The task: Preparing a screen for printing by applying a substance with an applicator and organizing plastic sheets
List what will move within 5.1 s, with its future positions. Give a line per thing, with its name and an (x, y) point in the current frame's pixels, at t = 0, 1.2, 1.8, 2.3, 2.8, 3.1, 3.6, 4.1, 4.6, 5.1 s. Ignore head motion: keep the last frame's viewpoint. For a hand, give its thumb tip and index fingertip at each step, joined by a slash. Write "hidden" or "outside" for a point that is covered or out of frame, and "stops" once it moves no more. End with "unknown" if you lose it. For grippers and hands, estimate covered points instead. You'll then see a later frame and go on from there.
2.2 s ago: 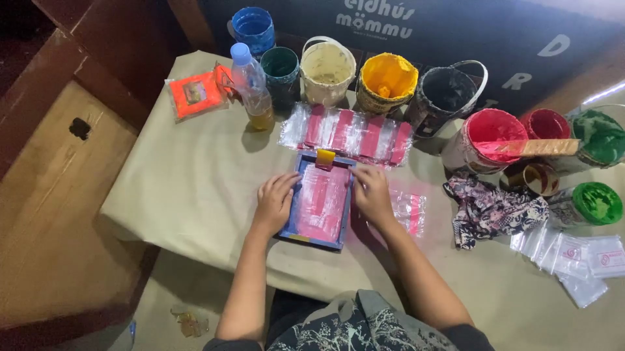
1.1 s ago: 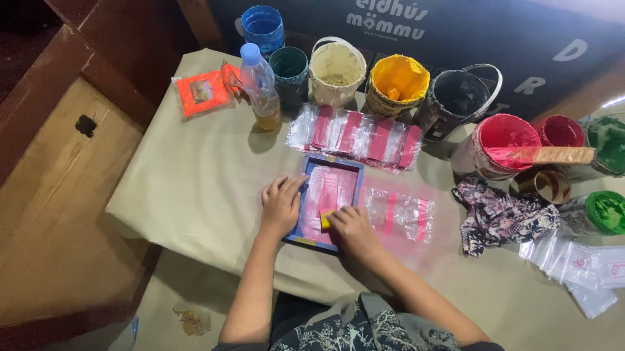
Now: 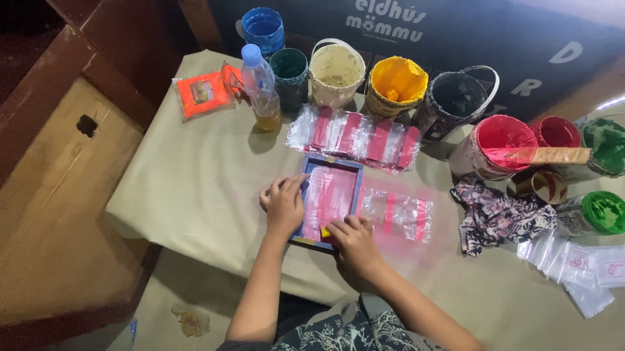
small yellow squeegee: (327, 232) (323, 236) (321, 195) (327, 223) (318, 174) (344, 178) (337, 215) (341, 201) (330, 193) (329, 220)
right hand: (336, 243)/(327, 228) (328, 239)/(323, 234) (325, 201)/(320, 194) (332, 231)/(325, 228) (323, 177)/(320, 172) (350, 180)/(344, 177) (340, 223)/(336, 215) (350, 209)/(343, 206) (337, 201)/(330, 191) (340, 227)/(333, 222)

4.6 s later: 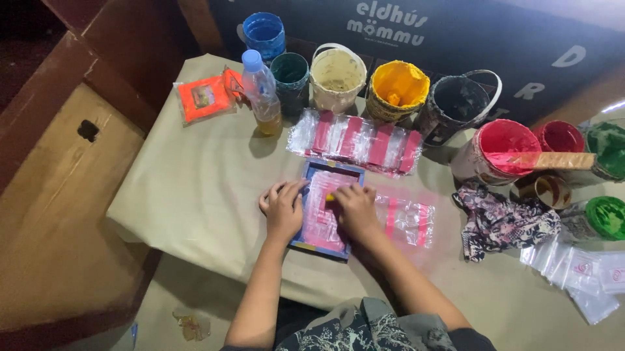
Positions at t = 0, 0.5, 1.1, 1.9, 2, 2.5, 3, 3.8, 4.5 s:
small yellow squeegee: (331, 198) (330, 225) (313, 215) (329, 180) (325, 199) (337, 213) (339, 190) (345, 178) (334, 242)
left hand: (298, 197)/(307, 184) (299, 196)/(307, 182) (299, 195)/(305, 182) (300, 198)/(309, 184) (299, 198)/(311, 184) (299, 198)/(308, 178) (306, 181)/(311, 172) stops
right hand: (338, 205)/(331, 195) (341, 232)/(333, 227) (316, 224)/(311, 215) (335, 188)/(330, 181) (330, 208)/(325, 199) (346, 224)/(338, 220) (346, 197)/(340, 189) (353, 183)/(349, 179) (337, 249)/(336, 245)

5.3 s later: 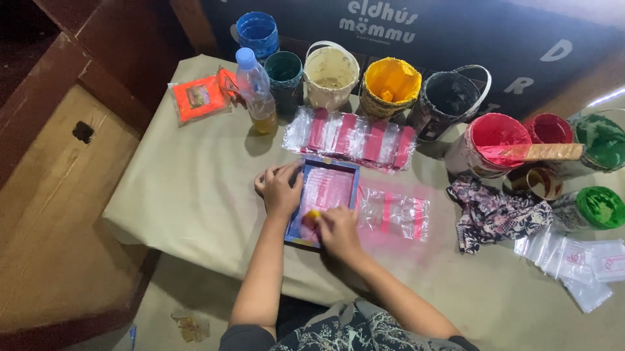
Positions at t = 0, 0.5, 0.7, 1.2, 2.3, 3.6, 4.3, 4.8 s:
small yellow squeegee: (313, 215) (319, 220) (320, 232) (329, 193) (322, 221) (327, 196) (324, 233) (330, 186)
right hand: (315, 221)/(317, 218) (321, 224)/(318, 215) (332, 237)/(324, 228) (333, 199)/(328, 191) (327, 227)/(321, 219) (333, 203)/(324, 199) (333, 236)/(324, 231) (334, 193)/(331, 187)

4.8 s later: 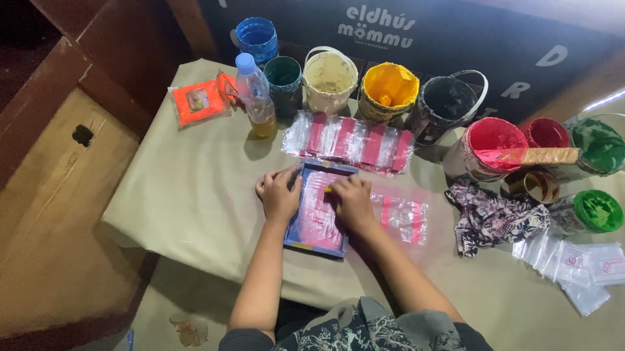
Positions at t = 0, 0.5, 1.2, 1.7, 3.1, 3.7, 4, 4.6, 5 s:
small yellow squeegee: (329, 189) (332, 218) (328, 245) (331, 175) (316, 237) (326, 195) (321, 245) (334, 206) (333, 217)
right hand: (332, 197)/(330, 191) (340, 226)/(331, 224) (338, 254)/(329, 242) (337, 181)/(331, 176) (328, 245)/(317, 235) (333, 203)/(325, 193) (326, 251)/(321, 239) (338, 217)/(333, 208) (340, 225)/(333, 221)

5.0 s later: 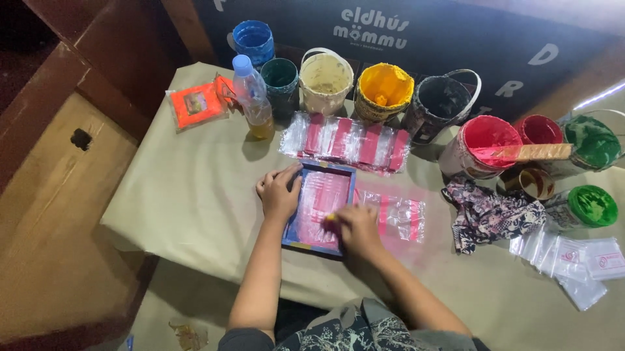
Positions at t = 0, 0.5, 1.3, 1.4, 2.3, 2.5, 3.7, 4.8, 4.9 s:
small yellow squeegee: (331, 216) (319, 224) (323, 227) (323, 235) (318, 241) (321, 226) (318, 171) (318, 211) (319, 228)
left hand: (299, 178)/(300, 169) (300, 178)/(301, 168) (299, 177)/(301, 169) (300, 177)/(301, 169) (300, 180)/(302, 172) (297, 185)/(301, 173) (295, 191)/(300, 178) stops
right hand: (338, 224)/(330, 220) (322, 229)/(318, 222) (332, 234)/(324, 224) (334, 242)/(324, 233) (329, 247)/(318, 239) (330, 231)/(323, 226) (323, 175)/(319, 172) (324, 218)/(318, 211) (328, 235)/(318, 226)

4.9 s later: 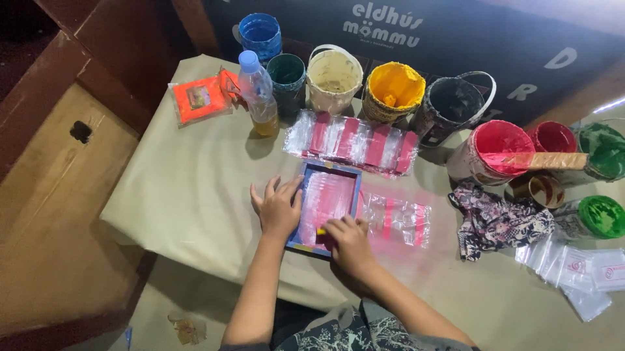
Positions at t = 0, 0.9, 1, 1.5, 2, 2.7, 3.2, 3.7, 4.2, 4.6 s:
small yellow squeegee: (322, 231) (325, 242) (328, 241) (336, 203) (343, 188) (332, 245) (319, 237) (324, 182) (319, 237) (333, 182)
right hand: (332, 239)/(322, 229) (334, 249)/(326, 239) (337, 247)/(328, 240) (338, 212)/(335, 205) (352, 194)/(348, 190) (342, 253)/(336, 244) (322, 242)/(321, 238) (327, 188)/(325, 183) (329, 246)/(322, 237) (338, 189)/(333, 182)

